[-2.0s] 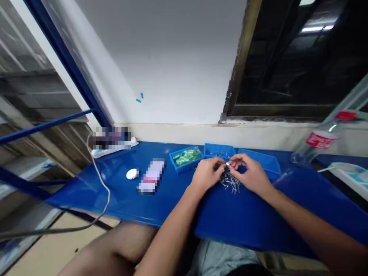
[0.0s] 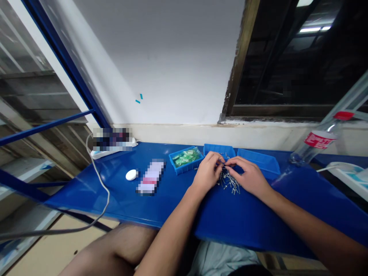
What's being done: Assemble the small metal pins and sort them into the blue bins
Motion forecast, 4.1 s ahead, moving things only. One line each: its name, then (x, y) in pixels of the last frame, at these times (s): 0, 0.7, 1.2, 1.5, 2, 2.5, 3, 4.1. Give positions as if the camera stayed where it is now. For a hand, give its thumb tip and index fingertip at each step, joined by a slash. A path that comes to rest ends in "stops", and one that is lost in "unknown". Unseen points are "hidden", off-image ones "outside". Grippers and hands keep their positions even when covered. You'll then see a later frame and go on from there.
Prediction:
small metal pin: (223, 165) (225, 165) (229, 164) (226, 163) (225, 166) (226, 163) (230, 157) (227, 159)
left hand: (221, 165)/(225, 165) (224, 167)/(225, 159) (230, 166)/(229, 161) (227, 166)/(227, 157) (225, 170)/(227, 155) (224, 164)/(223, 151) (227, 176)/(223, 168) (222, 168)/(223, 166)
right hand: (229, 167)/(226, 167) (230, 170)/(227, 167) (232, 167)/(230, 161) (229, 167)/(227, 165) (228, 165)/(227, 168) (225, 168)/(223, 170) (232, 158)/(229, 162) (228, 162)/(227, 164)

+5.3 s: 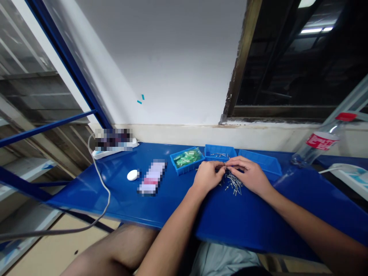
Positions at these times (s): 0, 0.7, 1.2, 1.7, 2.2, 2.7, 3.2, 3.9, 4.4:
left hand: (226, 168)/(229, 167) (223, 170)/(228, 168) (231, 168)/(230, 169) (223, 169)/(228, 163) (226, 167)/(227, 157) (226, 167)/(228, 157) (213, 158)/(218, 154) (228, 159)/(232, 158) (244, 164)/(243, 167)
right hand: (229, 167)/(226, 167) (227, 169)/(230, 166) (230, 169)/(228, 165) (227, 169)/(230, 166) (229, 166)/(231, 163) (230, 165)/(233, 162) (228, 166)/(228, 163) (237, 166)/(235, 162) (240, 168)/(238, 162)

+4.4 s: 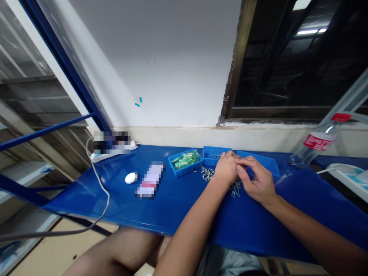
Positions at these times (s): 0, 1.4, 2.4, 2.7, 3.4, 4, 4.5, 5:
left hand: (242, 165)/(241, 168) (224, 168)/(228, 167) (225, 166)/(230, 168) (223, 165)/(223, 157) (226, 166)/(229, 163) (228, 166)/(228, 154) (227, 169)/(228, 153) (226, 164)/(222, 149)
right hand: (238, 170)/(236, 164) (225, 176)/(223, 178) (230, 169)/(230, 167) (229, 166)/(230, 162) (231, 168)/(229, 168) (230, 167)/(228, 166) (228, 165)/(230, 168) (226, 167)/(225, 169)

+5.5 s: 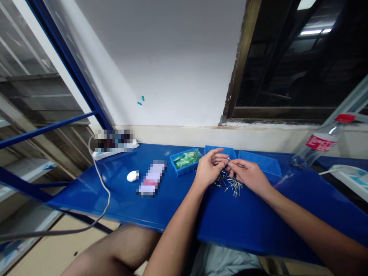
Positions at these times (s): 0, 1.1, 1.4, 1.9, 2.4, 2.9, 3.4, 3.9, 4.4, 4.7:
small metal pin: (229, 161) (236, 153) (235, 155) (229, 161) stops
left hand: (228, 162)/(225, 150) (223, 176)/(227, 173) (222, 175)/(229, 174) (224, 169)/(231, 165) (230, 165)/(230, 159) (234, 165)/(233, 165) (225, 169)/(230, 164) (230, 166)/(229, 166) (227, 170)/(230, 165) (225, 168)/(229, 159)
right hand: (229, 164)/(228, 167) (237, 158)/(232, 160) (235, 158)/(232, 164) (231, 163)/(231, 164) (230, 166)/(231, 164) (232, 165)/(231, 163) (229, 167)/(230, 165) (232, 169)/(229, 167) (229, 167)/(229, 165) (228, 168)/(231, 165)

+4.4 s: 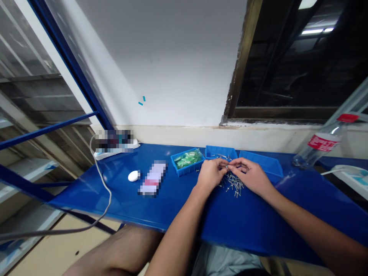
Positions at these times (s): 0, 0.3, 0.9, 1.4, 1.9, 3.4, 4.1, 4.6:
left hand: (228, 170)/(231, 165) (226, 169)/(231, 159) (231, 168)/(233, 167) (229, 166)/(230, 156) (229, 165)/(231, 158) (228, 166)/(231, 165) (234, 162)/(232, 156) (231, 168)/(228, 153)
right hand: (230, 167)/(230, 165) (229, 168)/(232, 165) (232, 167)/(231, 166) (234, 165)/(236, 162) (233, 166)/(236, 161) (234, 166)/(232, 164) (236, 166)/(235, 161) (232, 168)/(230, 167)

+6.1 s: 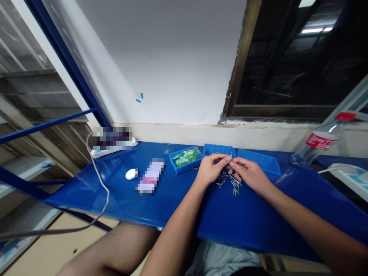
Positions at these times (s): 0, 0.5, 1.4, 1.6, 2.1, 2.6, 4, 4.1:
small metal pin: (232, 157) (230, 159) (226, 163) (227, 165) (232, 160) (227, 163) (228, 160) (230, 160)
left hand: (230, 159)/(232, 160) (226, 175)/(227, 170) (223, 167)/(226, 164) (224, 169)/(228, 164) (233, 162)/(227, 155) (226, 164)/(225, 149) (230, 160)/(229, 160) (232, 162)/(232, 161)
right hand: (230, 163)/(228, 166) (231, 159)/(229, 165) (229, 166)/(229, 165) (230, 169)/(230, 168) (232, 164)/(235, 163) (229, 165)/(229, 165) (228, 165)/(226, 167) (229, 165)/(226, 168)

